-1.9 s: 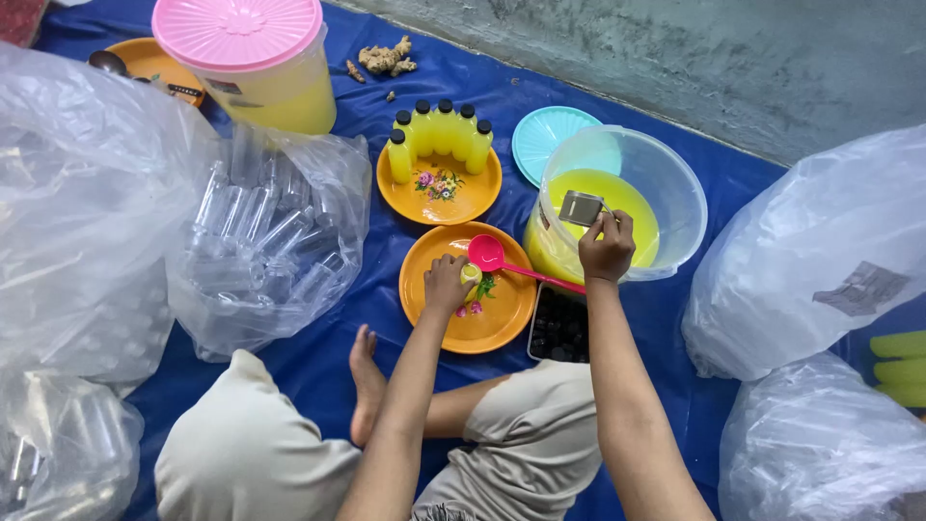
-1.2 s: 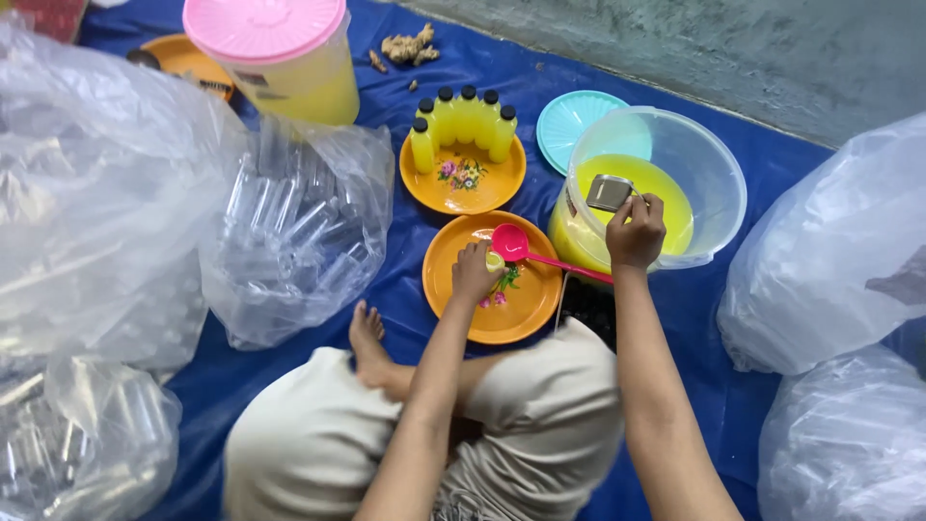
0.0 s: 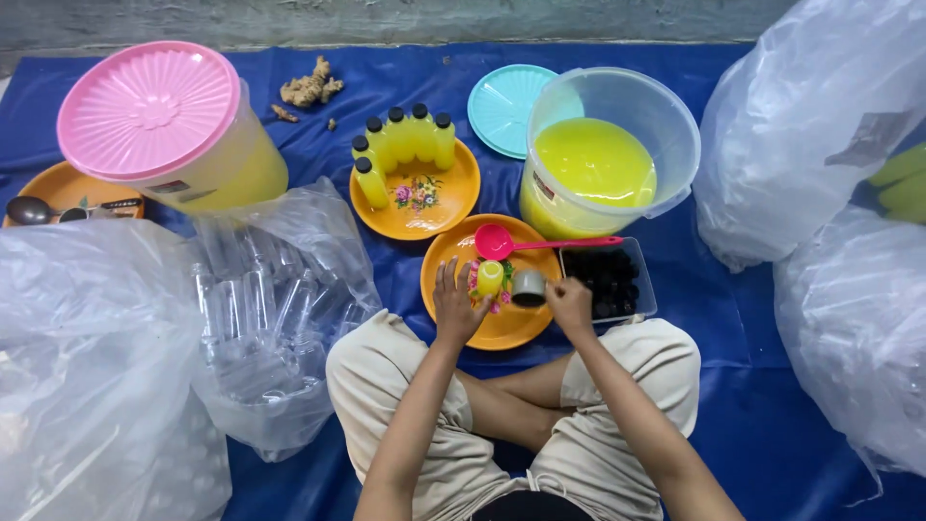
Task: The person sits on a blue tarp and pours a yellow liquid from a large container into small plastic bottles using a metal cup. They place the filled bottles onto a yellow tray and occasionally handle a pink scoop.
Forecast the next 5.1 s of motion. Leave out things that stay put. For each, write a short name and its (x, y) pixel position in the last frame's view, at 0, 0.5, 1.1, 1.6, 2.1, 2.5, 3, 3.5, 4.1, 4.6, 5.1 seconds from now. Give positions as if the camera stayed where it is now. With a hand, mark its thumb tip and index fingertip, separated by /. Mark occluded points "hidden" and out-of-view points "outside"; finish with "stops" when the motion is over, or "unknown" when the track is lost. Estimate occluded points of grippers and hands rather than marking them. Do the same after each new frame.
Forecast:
small metal cup with handle: (530, 288) (522, 311) stops
black bottle cap: hidden hidden hidden hidden (511, 254) (490, 250) (487, 259) (490, 265) stops
right hand: (549, 279)/(558, 299) (564, 271)/(564, 275) (574, 265)/(577, 270) (570, 279)/(571, 265) (511, 251)/(506, 242) (493, 247)/(488, 235) (490, 258)/(485, 245) (483, 271)/(482, 257) (492, 278)/(482, 252) (542, 195)/(479, 194) (556, 219)/(509, 214)

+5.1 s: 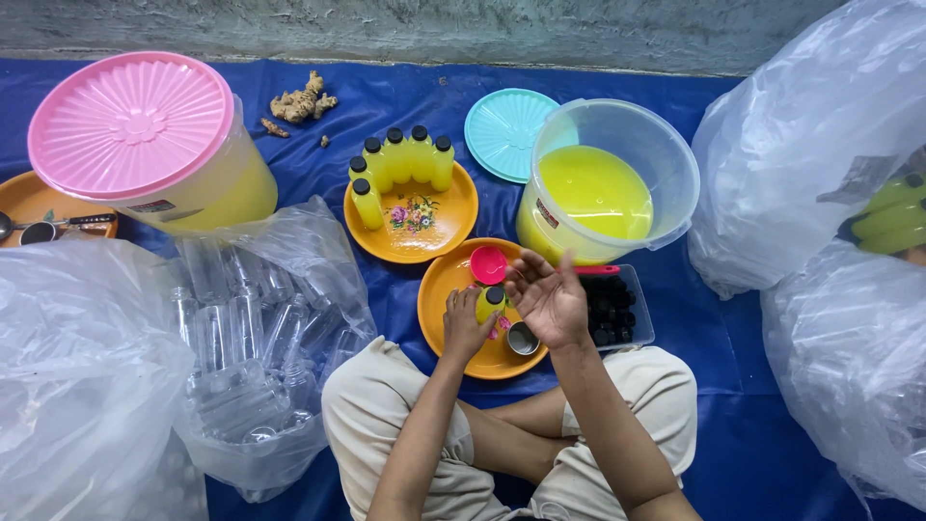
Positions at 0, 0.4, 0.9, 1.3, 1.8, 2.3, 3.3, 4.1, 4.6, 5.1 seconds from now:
right hand: (571, 256)/(523, 249) (536, 263)/(531, 305) (485, 302)/(497, 284) (485, 300)/(492, 287) (487, 301)/(487, 288) (498, 300)/(491, 294) (488, 305)/(490, 294) (497, 306)/(489, 298) (488, 299)/(491, 286) (497, 304)/(489, 297)

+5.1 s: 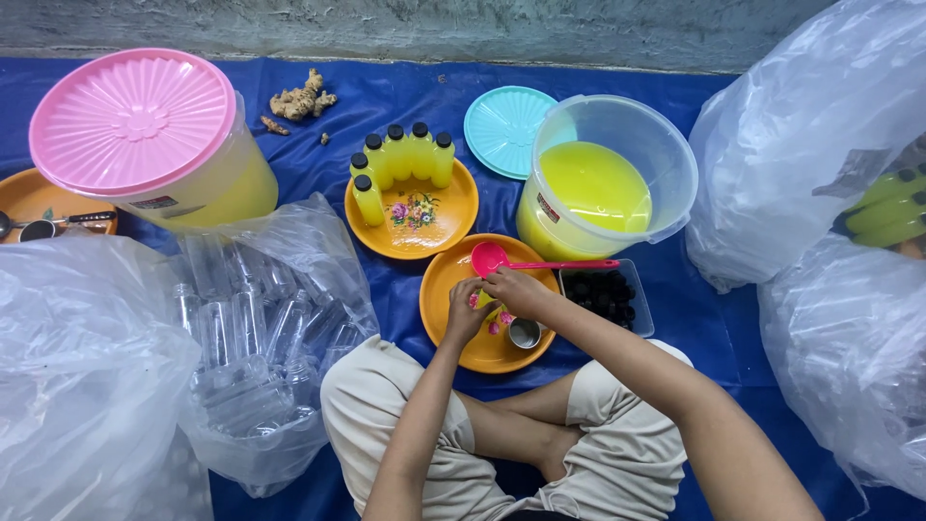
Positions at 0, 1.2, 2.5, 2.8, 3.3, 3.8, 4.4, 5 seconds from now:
left hand: (500, 302)/(490, 285) (500, 300)/(491, 285) (494, 304)/(489, 289) (493, 308)/(492, 286) (495, 305)/(492, 285) (494, 303)/(492, 288) (490, 314)/(488, 283) (436, 307)/(419, 300)
right hand: (498, 300)/(489, 292) (496, 301)/(493, 285) (484, 293)/(498, 291) (481, 306)/(489, 295) (484, 303)/(494, 287) (481, 303)/(498, 292) (476, 302)/(494, 293) (471, 308)/(486, 291)

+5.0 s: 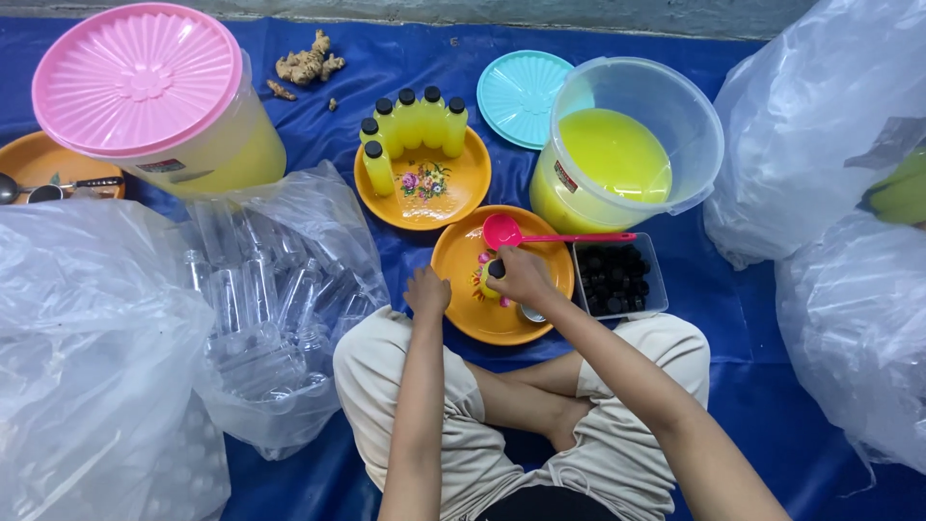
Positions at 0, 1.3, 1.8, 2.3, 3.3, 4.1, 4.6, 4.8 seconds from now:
small plastic bottle of yellow liquid: (492, 279) (458, 288) (439, 239) (399, 204) (386, 189) stops
black bottle cap: (496, 269) (463, 276) (439, 220) (396, 188) hidden hidden (384, 170) (384, 170)
left hand: (448, 277)/(431, 270) (427, 273)/(429, 272) (439, 267)/(432, 272) (451, 261)/(435, 264) (458, 258)/(436, 258) (395, 253)/(387, 249) (327, 252)/(319, 251) (342, 250)/(309, 249)
right hand: (484, 277)/(500, 261) (451, 283)/(465, 272) (429, 228)/(442, 216) (391, 194)/(394, 177) (386, 166)/(378, 167) (407, 193)/(375, 164) (380, 267)/(370, 229) (394, 299)/(388, 270)

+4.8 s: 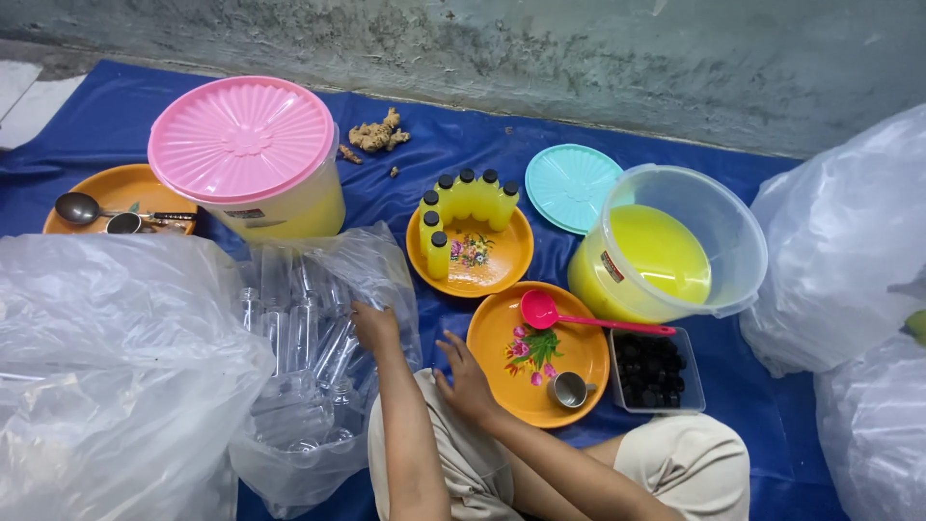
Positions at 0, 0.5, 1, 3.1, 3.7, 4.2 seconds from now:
empty clear plastic bottle: hidden (421, 311) (512, 335) (513, 348) (520, 351) (520, 356)
left hand: (386, 310)/(355, 305) (425, 334)/(400, 333) (510, 359)/(497, 329) (529, 361)/(511, 333) (528, 366)/(519, 332) (526, 369)/(518, 334)
right hand: (436, 370)/(435, 339) (477, 341)/(482, 328) (507, 364)/(522, 340) outside (601, 407)/(596, 386) (586, 402)/(587, 389)

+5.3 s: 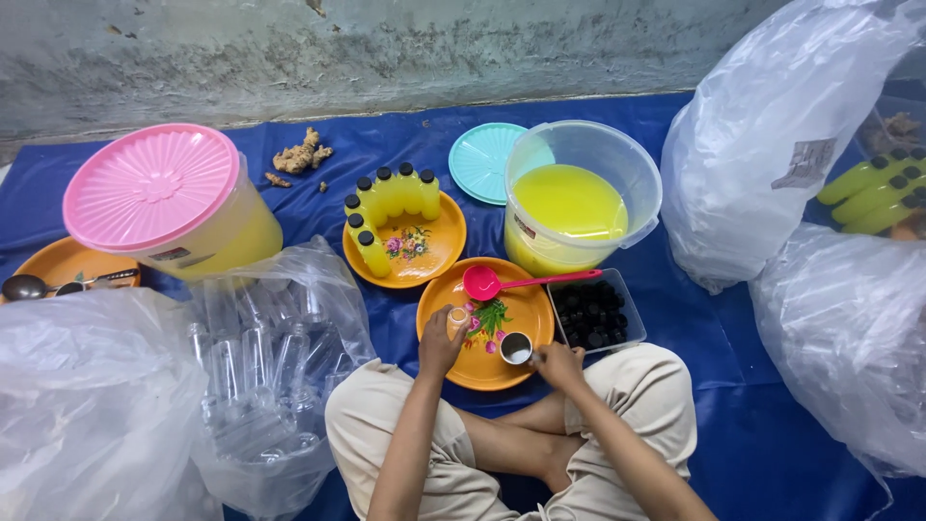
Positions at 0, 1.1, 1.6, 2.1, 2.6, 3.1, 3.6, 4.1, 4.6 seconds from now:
small metal cup with handle: (515, 347) (630, 254) (589, 210) (564, 220) (560, 212) (566, 195) (555, 238) (550, 258) (545, 256)
empty clear plastic bottle: (457, 321) (478, 290) (476, 290) (467, 321) (471, 320) (494, 297) (503, 316) (512, 314) (512, 314)
left hand: (468, 324)/(452, 305) (494, 286)/(473, 263) (489, 285)/(471, 264) (476, 320)/(462, 302) (480, 326)/(471, 304) (507, 304)/(498, 283) (515, 321)/(502, 302) (508, 273)/(504, 260) (528, 253)/(528, 227)
right hand: (533, 357)/(535, 356) (645, 223)/(645, 243) (607, 200)/(604, 209) (568, 222)/(574, 227) (585, 218)/(582, 228) (598, 215)/(593, 231) (590, 258)/(587, 279) (581, 274)/(581, 293) (579, 276)/(578, 296)

